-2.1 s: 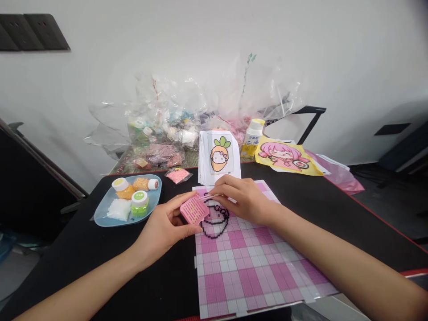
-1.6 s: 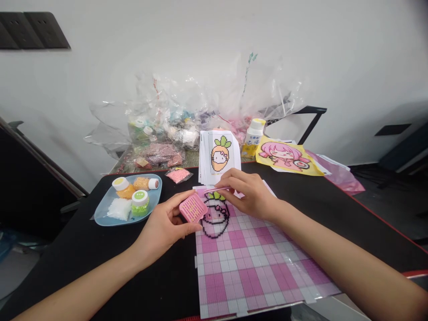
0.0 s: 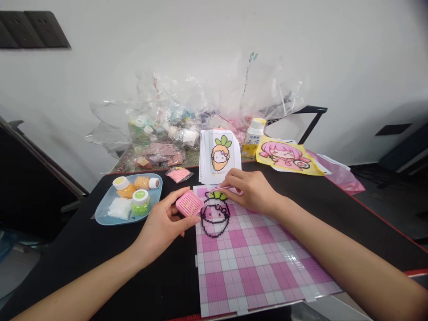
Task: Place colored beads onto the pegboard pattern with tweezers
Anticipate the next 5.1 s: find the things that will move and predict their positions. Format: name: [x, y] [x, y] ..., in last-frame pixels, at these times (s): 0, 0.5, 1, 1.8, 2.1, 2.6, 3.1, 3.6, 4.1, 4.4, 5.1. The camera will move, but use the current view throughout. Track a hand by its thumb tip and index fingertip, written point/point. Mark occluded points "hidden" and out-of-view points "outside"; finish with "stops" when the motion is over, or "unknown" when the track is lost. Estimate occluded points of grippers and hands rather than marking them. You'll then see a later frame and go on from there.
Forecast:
small pink square bead tray: [189, 204] [189, 204] [194, 207] [197, 210] [196, 209] [190, 205] [191, 204] [191, 204] [191, 204] [193, 205] [194, 207]
pink tweezers: [225, 187] [223, 188] [219, 191] [213, 199] [218, 191] [225, 187] [223, 189] [223, 189] [225, 187] [224, 186] [213, 199]
left hand: [204, 215]/[190, 189] [204, 217]/[191, 189] [205, 222]/[194, 187] [207, 227]/[196, 189] [207, 225]/[196, 189] [203, 217]/[191, 190] [204, 218]/[192, 190] [204, 218]/[192, 190] [204, 218]/[194, 190] [205, 221]/[195, 191] [206, 223]/[196, 192]
right hand: [221, 189]/[225, 189] [221, 190]/[224, 190] [218, 193]/[216, 192] [214, 200]/[212, 198] [218, 193]/[217, 192] [220, 190]/[226, 189] [219, 191]/[225, 191] [219, 191]/[225, 191] [221, 188]/[226, 188] [219, 189]/[222, 188] [213, 200]/[212, 199]

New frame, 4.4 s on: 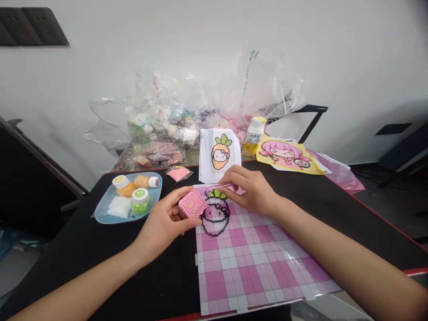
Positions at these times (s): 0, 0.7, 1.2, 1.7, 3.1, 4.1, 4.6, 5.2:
pink tweezers: [224, 185] [213, 198] [225, 185] [224, 187] [221, 187] [219, 185] [224, 185] [223, 186]
left hand: [205, 220]/[195, 189] [206, 222]/[196, 191] [204, 217]/[193, 189] [203, 217]/[193, 189] [206, 219]/[195, 190] [205, 219]/[193, 190] [201, 210]/[188, 187] [201, 210]/[188, 187]
right hand: [219, 188]/[221, 187] [213, 199]/[212, 198] [220, 188]/[226, 188] [219, 191]/[225, 190] [218, 189]/[218, 189] [218, 188]/[216, 188] [219, 187]/[223, 188] [219, 188]/[223, 187]

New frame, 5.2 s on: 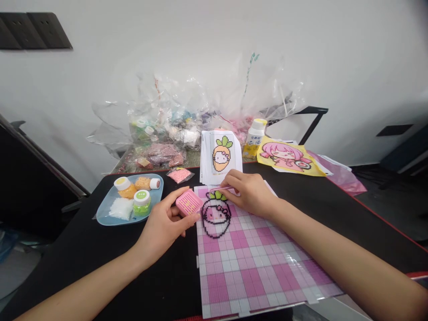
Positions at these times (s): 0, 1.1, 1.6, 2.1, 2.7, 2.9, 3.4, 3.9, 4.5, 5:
small pink square bead tray: [189, 203] [197, 209] [192, 204] [191, 203] [191, 204] [192, 205] [196, 208] [196, 208] [190, 205] [189, 204]
pink tweezers: [225, 187] [214, 198] [225, 187] [225, 188] [224, 188] [222, 186] [213, 198] [213, 199] [224, 187] [224, 187]
left hand: [203, 212]/[189, 189] [208, 228]/[201, 193] [205, 217]/[193, 189] [204, 218]/[193, 189] [204, 218]/[193, 190] [205, 220]/[195, 190] [208, 225]/[199, 192] [208, 226]/[199, 192] [202, 217]/[190, 190] [202, 216]/[190, 189]
right hand: [220, 189]/[224, 189] [214, 201]/[211, 199] [221, 188]/[225, 189] [221, 189]/[225, 189] [220, 190]/[224, 189] [220, 190]/[221, 189] [215, 200]/[212, 199] [213, 201]/[210, 200] [221, 188]/[225, 188] [219, 189]/[224, 190]

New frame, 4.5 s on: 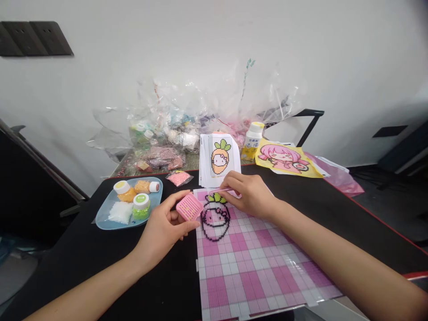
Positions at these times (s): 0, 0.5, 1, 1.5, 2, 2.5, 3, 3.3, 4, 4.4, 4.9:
pink tweezers: [223, 190] [223, 190] [223, 190] [223, 190] [215, 203] [215, 202] [224, 186] [224, 188] [222, 191] [222, 192] [219, 190]
left hand: [202, 220]/[190, 193] [201, 219]/[189, 192] [201, 220]/[190, 193] [201, 220]/[189, 193] [207, 228]/[197, 195] [206, 227]/[196, 195] [202, 218]/[189, 192] [202, 217]/[189, 191] [201, 218]/[188, 192] [201, 217]/[189, 191] [205, 223]/[193, 192]
right hand: [220, 191]/[224, 191] [218, 192]/[223, 193] [219, 193]/[223, 193] [219, 192]/[223, 192] [214, 206]/[212, 203] [214, 205]/[213, 204] [221, 187]/[225, 188] [220, 189]/[227, 190] [217, 195]/[224, 193] [216, 195]/[224, 193] [218, 192]/[219, 191]

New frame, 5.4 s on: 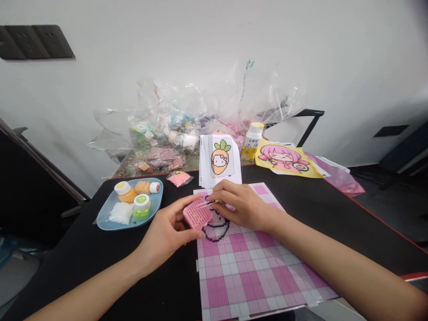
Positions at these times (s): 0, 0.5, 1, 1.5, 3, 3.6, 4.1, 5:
small pink square bead tray: [198, 214] [198, 215] [188, 205] [187, 204] [193, 211] [196, 213] [189, 207] [188, 207]
pink tweezers: [211, 202] [211, 203] [224, 188] [223, 192] [218, 194] [210, 205] [223, 189] [223, 193]
left hand: [209, 232]/[201, 197] [209, 235]/[202, 198] [201, 217]/[188, 191] [201, 217]/[187, 191] [204, 225]/[193, 195] [206, 232]/[197, 199] [202, 220]/[190, 193] [202, 219]/[189, 192]
right hand: [213, 205]/[209, 202] [213, 205]/[209, 204] [220, 190]/[223, 191] [218, 194]/[225, 194] [217, 196]/[219, 195] [212, 207]/[209, 205] [220, 192]/[222, 192] [219, 195]/[223, 195]

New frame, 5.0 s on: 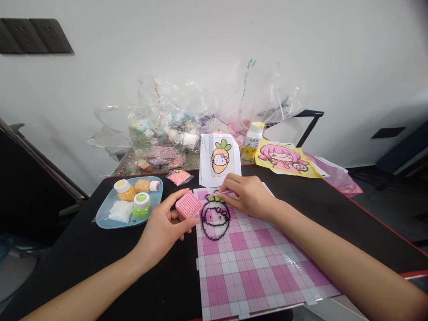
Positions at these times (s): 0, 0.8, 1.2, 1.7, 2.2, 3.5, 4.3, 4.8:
small pink square bead tray: [189, 206] [191, 208] [193, 209] [194, 209] [191, 206] [189, 206] [195, 209] [196, 211]
pink tweezers: [223, 192] [221, 189] [214, 202] [213, 204] [221, 186] [223, 190] [211, 200] [212, 204]
left hand: [202, 218]/[189, 191] [203, 222]/[192, 193] [205, 225]/[195, 194] [206, 225]/[195, 194] [202, 219]/[190, 192] [202, 216]/[189, 192] [205, 226]/[197, 195] [207, 229]/[199, 196]
right hand: [219, 194]/[224, 194] [219, 192]/[223, 191] [215, 203]/[212, 201] [214, 207]/[212, 204] [220, 188]/[220, 188] [219, 191]/[222, 192] [215, 202]/[212, 200] [213, 207]/[211, 204]

